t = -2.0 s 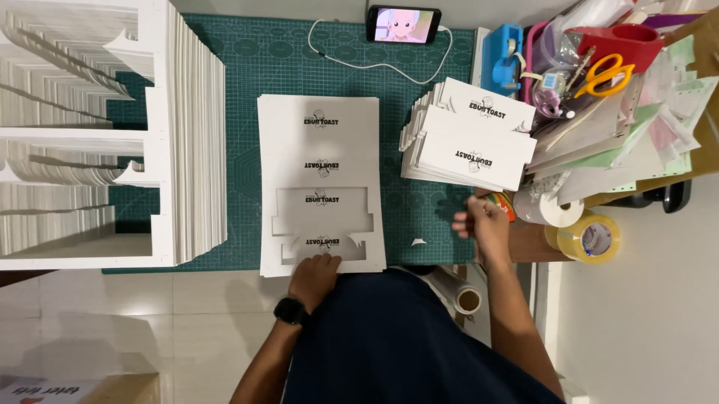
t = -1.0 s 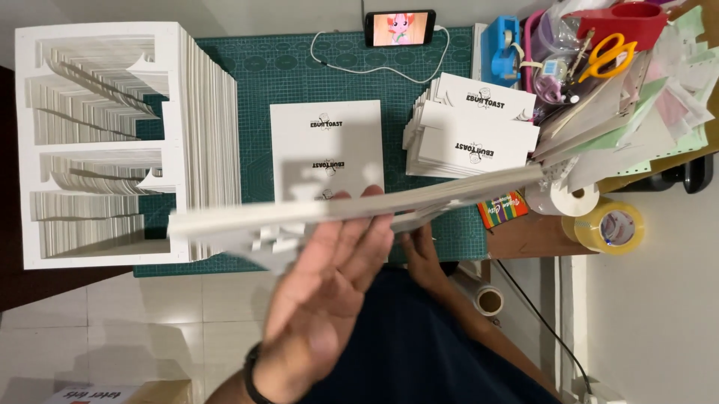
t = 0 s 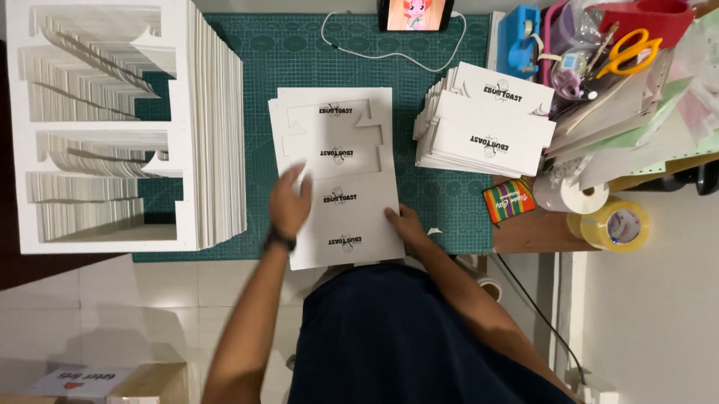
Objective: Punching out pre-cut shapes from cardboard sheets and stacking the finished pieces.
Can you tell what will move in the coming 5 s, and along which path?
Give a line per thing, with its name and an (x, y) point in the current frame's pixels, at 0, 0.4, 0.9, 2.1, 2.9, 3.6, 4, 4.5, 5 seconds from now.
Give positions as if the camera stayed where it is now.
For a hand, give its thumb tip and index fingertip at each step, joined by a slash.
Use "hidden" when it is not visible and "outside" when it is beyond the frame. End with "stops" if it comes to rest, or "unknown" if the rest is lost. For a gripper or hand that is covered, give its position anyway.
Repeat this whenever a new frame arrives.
left hand: (309, 179)/(303, 167) (317, 267)/(286, 249) (303, 273)/(279, 241) (287, 241)/(284, 241) (301, 237)/(289, 241) (307, 230)/(295, 241) (306, 244)/(289, 246) (289, 254)/(279, 247) (291, 254)/(275, 243)
right hand: (383, 208)/(385, 206) (386, 208)/(388, 208) (379, 220)/(393, 210) (369, 259)/(379, 215) (304, 247)/(317, 253) (307, 240)/(316, 248) (308, 240)/(316, 248) (395, 248)/(396, 253) (387, 251)/(392, 260)

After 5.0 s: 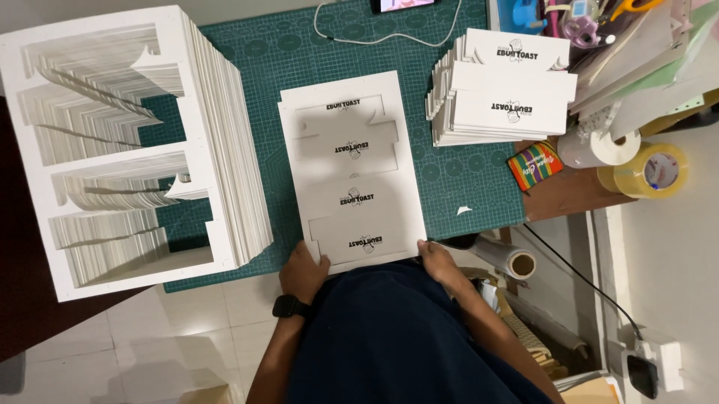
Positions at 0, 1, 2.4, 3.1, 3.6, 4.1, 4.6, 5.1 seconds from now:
left hand: (323, 256)/(303, 247) (396, 244)/(391, 181) (390, 181)/(334, 158) stops
right hand: (419, 237)/(423, 245) (418, 238)/(416, 257) (400, 184)/(410, 184) (397, 186)/(406, 186) (393, 181)/(398, 180) (398, 196)/(405, 186) (395, 198)/(405, 190) (398, 202)/(407, 199)

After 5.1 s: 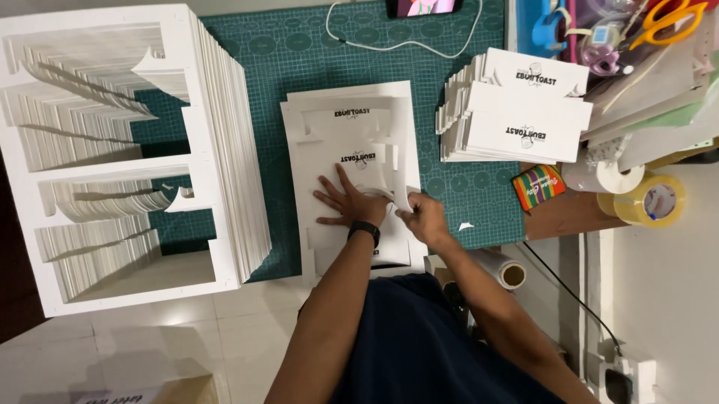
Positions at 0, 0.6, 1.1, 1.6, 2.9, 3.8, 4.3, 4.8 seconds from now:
left hand: (392, 193)/(335, 167) (379, 196)/(337, 167) (402, 217)/(360, 170) (407, 236)/(377, 176) (399, 223)/(374, 173) (309, 218)/(292, 207) (325, 209)/(315, 201) (319, 212)/(315, 216)
right hand: (400, 213)/(410, 211) (397, 219)/(404, 216) (407, 209)/(417, 209) (407, 212)/(413, 207) (398, 213)/(402, 216) (405, 206)/(417, 199) (332, 213)/(344, 229) (327, 220)/(339, 230)

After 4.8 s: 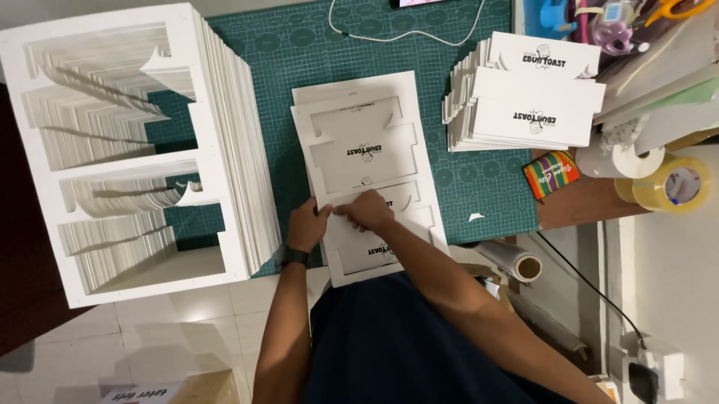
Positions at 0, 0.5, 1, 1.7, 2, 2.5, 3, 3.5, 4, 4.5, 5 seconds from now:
white die-cut cardboard sheets: (370, 187) (371, 183) (375, 182) (375, 183) (378, 182) (386, 188) (370, 181) (388, 176) (400, 177) (418, 189) (438, 191)
left hand: (329, 203)/(326, 208) (337, 205)/(332, 212) (338, 227)/(328, 227) (345, 212)/(344, 225) (343, 225)/(345, 235) (353, 230)/(350, 234) (339, 206)/(342, 217) (369, 202)/(372, 218) (389, 207)/(383, 224) (389, 231)/(368, 232) (424, 280)/(349, 238)
right hand: (336, 210)/(349, 220) (339, 210)/(350, 219) (334, 208)/(349, 217) (333, 206)/(348, 217) (331, 206)/(347, 219) (344, 220)/(360, 221) (354, 224)/(363, 230) (422, 210)/(427, 159) (439, 211)/(438, 160) (484, 217)/(464, 169) (506, 204)/(485, 156)

